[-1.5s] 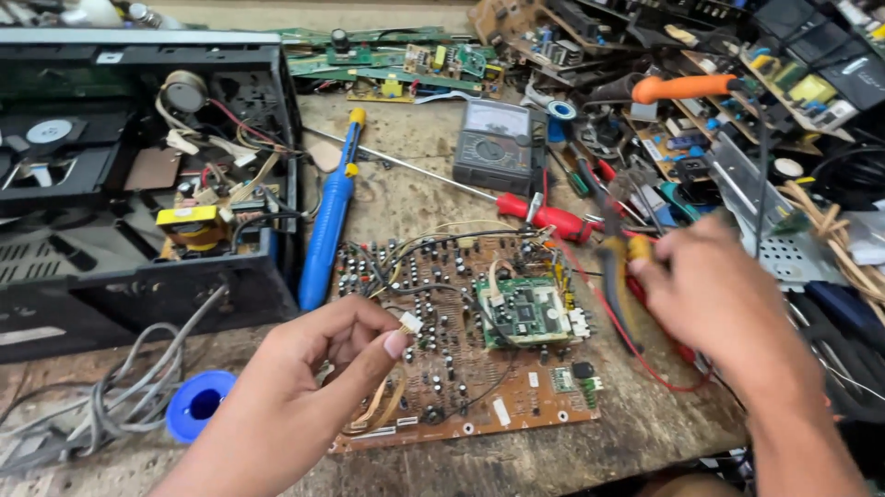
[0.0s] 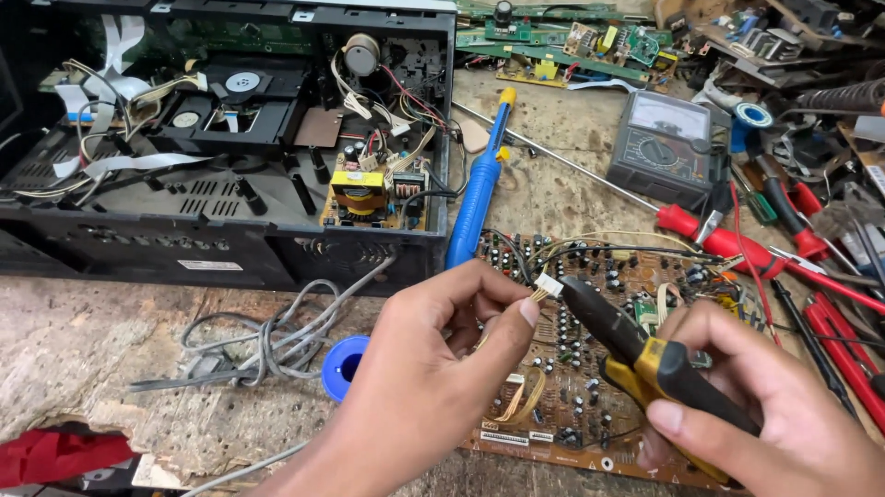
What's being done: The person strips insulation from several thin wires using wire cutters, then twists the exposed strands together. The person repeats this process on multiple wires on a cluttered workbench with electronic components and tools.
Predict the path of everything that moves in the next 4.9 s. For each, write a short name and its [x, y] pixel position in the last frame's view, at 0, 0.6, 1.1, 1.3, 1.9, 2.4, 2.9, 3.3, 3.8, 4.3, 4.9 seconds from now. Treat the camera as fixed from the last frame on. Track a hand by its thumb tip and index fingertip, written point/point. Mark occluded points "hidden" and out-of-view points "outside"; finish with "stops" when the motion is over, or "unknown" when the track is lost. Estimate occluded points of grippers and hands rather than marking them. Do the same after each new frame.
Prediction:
yellow and black wire cutters: [650, 366] [634, 366] [632, 363] [635, 364] [657, 343] [631, 310] [633, 193] [597, 174] [598, 220] [615, 225] [615, 225]
bunch of thin yellow wires: [532, 362] [530, 366] [535, 374] [536, 376] [553, 384] [543, 375] [549, 369] [545, 385] [556, 380] [579, 389] [572, 378]
small white plastic connector: [549, 286] [542, 285] [558, 299] [558, 301] [578, 313] [554, 288] [559, 167] [528, 143] hidden hidden hidden
left hand: [533, 308]/[539, 331] [530, 309]/[527, 334] [539, 319]/[540, 344] [543, 322]/[540, 348] [562, 338]/[559, 339] [544, 314]/[544, 333] [553, 325]/[555, 338] [548, 342]/[530, 339] [549, 332]/[546, 333] [573, 353]/[566, 356] [559, 326]/[555, 330]
right hand: [654, 407]/[667, 384] [625, 406]/[680, 430] [622, 401]/[681, 426] [632, 389]/[702, 422] [687, 368]/[681, 325] [662, 340]/[643, 282] [636, 240]/[648, 168] [601, 209]/[642, 206] [608, 218]/[615, 198] [584, 332]/[583, 340] [600, 326]/[593, 346]

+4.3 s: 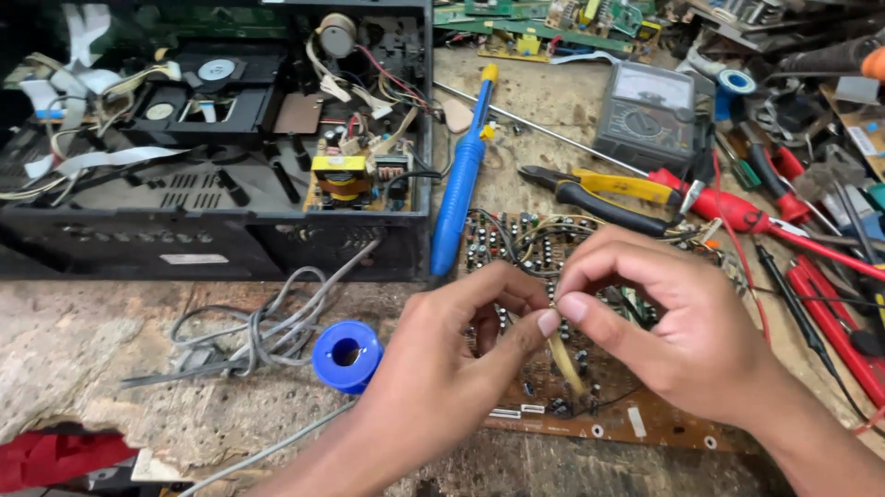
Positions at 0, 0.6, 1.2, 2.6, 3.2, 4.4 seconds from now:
bunch of thin yellow wires: [561, 356] [556, 346] [580, 366] [598, 380] [589, 278] [584, 400]
left hand: [555, 321]/[548, 325] [542, 296]/[538, 301] [566, 317]/[568, 312] [590, 337]/[581, 346] [477, 246]/[474, 252] [580, 340]/[576, 337]
right hand: [565, 300]/[565, 308] [581, 294]/[576, 314] [664, 276]/[638, 266] [597, 319]/[604, 325] [733, 223]/[726, 233] [612, 339]/[592, 310]

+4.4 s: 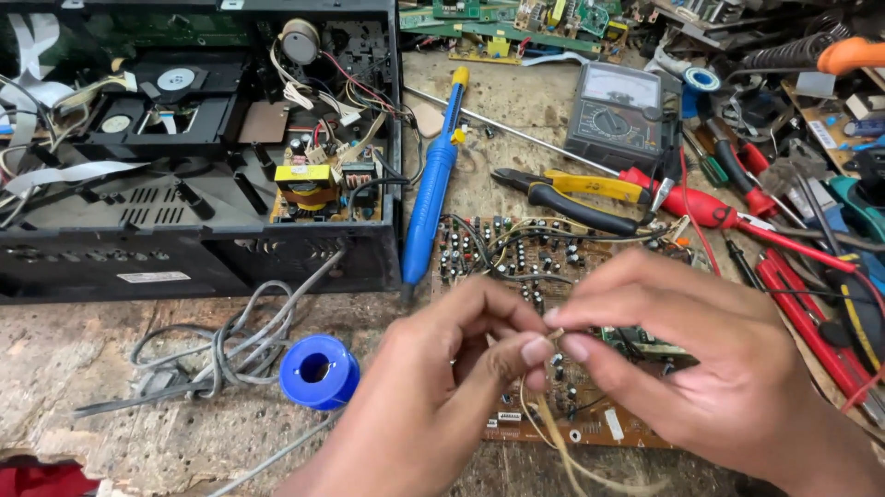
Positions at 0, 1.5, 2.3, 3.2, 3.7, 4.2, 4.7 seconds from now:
yellow and black wire cutters: [561, 193] [550, 182] [560, 284] [552, 290] [553, 292] [555, 299] [562, 309]
bunch of thin yellow wires: [548, 410] [505, 377] [482, 362] [487, 357] [489, 358] stops
left hand: [543, 347]/[539, 344] [468, 293]/[470, 312] [455, 269]/[468, 265] [446, 268]/[455, 277] [450, 271]/[458, 279] [451, 274]/[459, 282] [454, 276]/[463, 288]
right hand: [572, 345]/[553, 316] [573, 189]/[580, 207] [581, 323]/[605, 326] [567, 327]/[603, 326] [565, 331]/[608, 333] [562, 336]/[612, 338] [577, 343]/[624, 351]

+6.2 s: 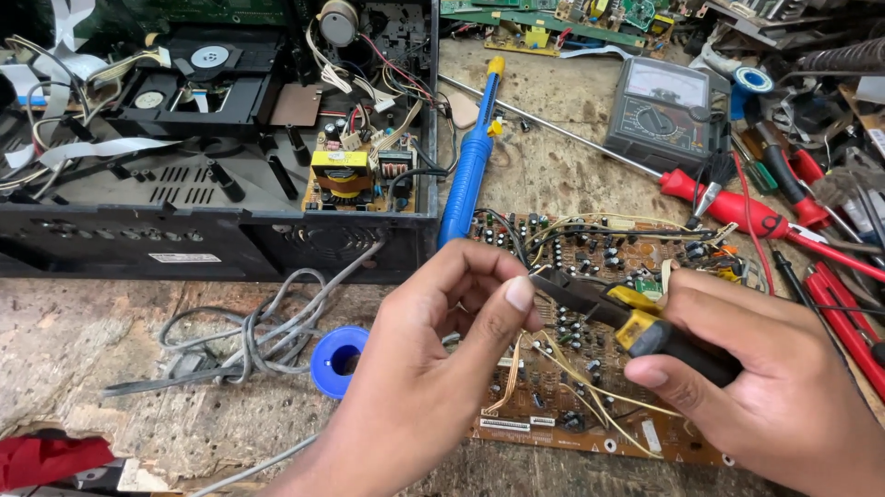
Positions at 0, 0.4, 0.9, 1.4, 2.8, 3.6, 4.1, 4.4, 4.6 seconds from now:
yellow and black wire cutters: [635, 319] [634, 308] [815, 202] [642, 241] stops
bunch of thin yellow wires: [564, 366] [536, 383] [571, 399] [579, 398] [581, 418] [581, 423] [580, 429] [581, 436] [572, 420]
left hand: [527, 285]/[532, 297] [514, 283]/[515, 312] [546, 321]/[539, 337] [568, 340]/[562, 346] [583, 375]/[573, 373] [586, 378]/[572, 376] [586, 380]/[575, 378] [589, 383]/[577, 387] [571, 359]/[559, 365]
right hand: [633, 359]/[679, 369] [613, 365]/[690, 350] [814, 239]/[790, 214] [624, 279]/[686, 276] [617, 358]/[603, 346] [630, 370]/[619, 344] [616, 380]/[606, 352] [639, 364]/[625, 365] [656, 393]/[626, 387]

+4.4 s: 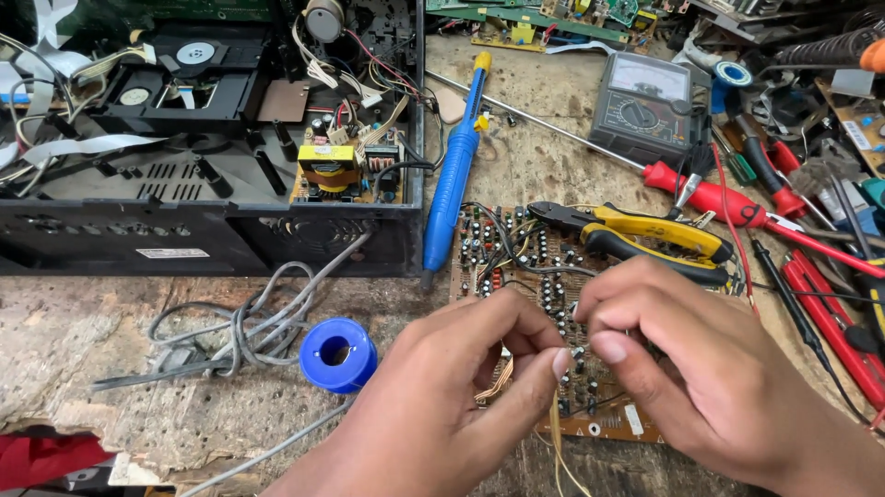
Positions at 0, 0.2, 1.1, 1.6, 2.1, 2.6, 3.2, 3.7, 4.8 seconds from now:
yellow and black wire cutters: [613, 231] [613, 231] [613, 231] [613, 231] [613, 231] [613, 231] [613, 231] [611, 229] [611, 315]
bunch of thin yellow wires: [555, 411] [547, 396] [585, 380] [585, 335] [555, 390] [582, 385] [566, 393] [569, 383] [513, 333]
left hand: [562, 360]/[552, 365] [546, 339]/[535, 345] [558, 326]/[554, 326] [566, 338]/[563, 332] [555, 343]/[549, 337] [570, 345]/[558, 340] [568, 347]/[570, 336] [557, 324]/[546, 321] [487, 273]/[485, 271]
right hand: [610, 342]/[599, 345] [625, 368]/[601, 367] [607, 367]/[609, 355] [555, 376]/[573, 388] [584, 352]/[566, 332] [584, 343]/[584, 320] [597, 331]/[606, 275] [599, 262]/[602, 220] [579, 344]/[632, 355]

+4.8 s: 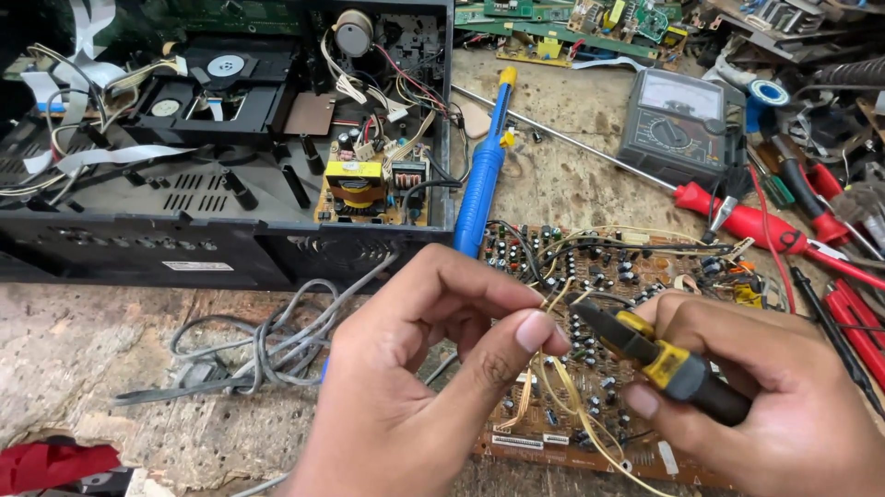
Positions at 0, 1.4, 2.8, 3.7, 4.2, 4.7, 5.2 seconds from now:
yellow and black wire cutters: [661, 359] [683, 363] [666, 366] [675, 368] [671, 372] [666, 364] [700, 356]
bunch of thin yellow wires: [564, 384] [574, 387] [576, 392] [574, 394] [586, 392] [580, 386] [581, 418]
left hand: [536, 317]/[532, 312] [542, 320]/[537, 324] [550, 324]/[538, 320] [549, 326]/[542, 315] [556, 339]/[552, 339] [542, 334]/[540, 334] [554, 337]/[560, 332]
right hand: [621, 385]/[680, 400] [636, 381]/[708, 407] [623, 396]/[700, 408] [635, 391]/[703, 415] [630, 395]/[715, 415] [625, 385]/[707, 411] [656, 386]/[724, 404]

